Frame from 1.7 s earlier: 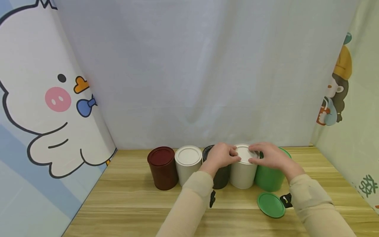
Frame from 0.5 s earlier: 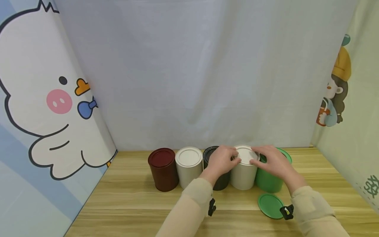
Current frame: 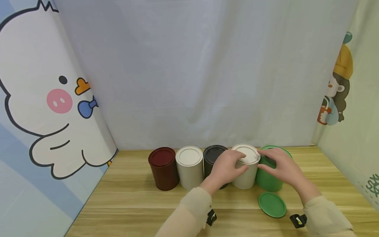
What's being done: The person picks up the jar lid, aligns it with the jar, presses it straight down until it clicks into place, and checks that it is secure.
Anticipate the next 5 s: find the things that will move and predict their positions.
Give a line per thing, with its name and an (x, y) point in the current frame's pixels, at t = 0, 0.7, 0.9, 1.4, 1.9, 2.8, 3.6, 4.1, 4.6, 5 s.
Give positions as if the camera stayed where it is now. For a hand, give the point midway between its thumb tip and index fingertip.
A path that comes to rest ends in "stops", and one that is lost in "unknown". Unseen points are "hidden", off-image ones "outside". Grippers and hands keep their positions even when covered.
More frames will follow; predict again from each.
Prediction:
left hand: (241, 159) (252, 173) (254, 181) (257, 193) (261, 197) (261, 200) (256, 200) stops
right hand: (251, 157) (261, 170) (264, 173) (266, 185) (270, 194) (268, 201) (266, 202) stops

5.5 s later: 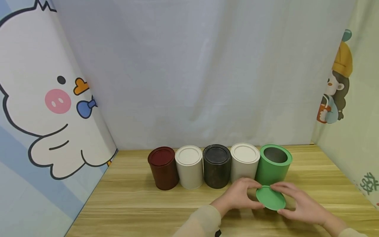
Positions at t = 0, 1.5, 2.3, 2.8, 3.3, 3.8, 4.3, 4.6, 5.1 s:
green jar lid: (271, 197) (277, 166) (277, 156) stops
left hand: (256, 191) (262, 163) (262, 158) (261, 162) (262, 162) (265, 165) stops
right hand: (266, 195) (271, 165) (272, 155) stops

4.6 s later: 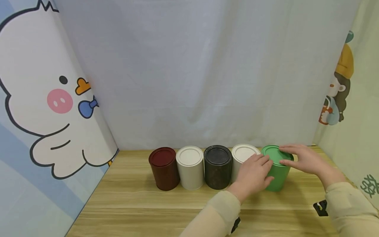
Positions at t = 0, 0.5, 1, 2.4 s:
left hand: (266, 166) (266, 167) (266, 167) (266, 179)

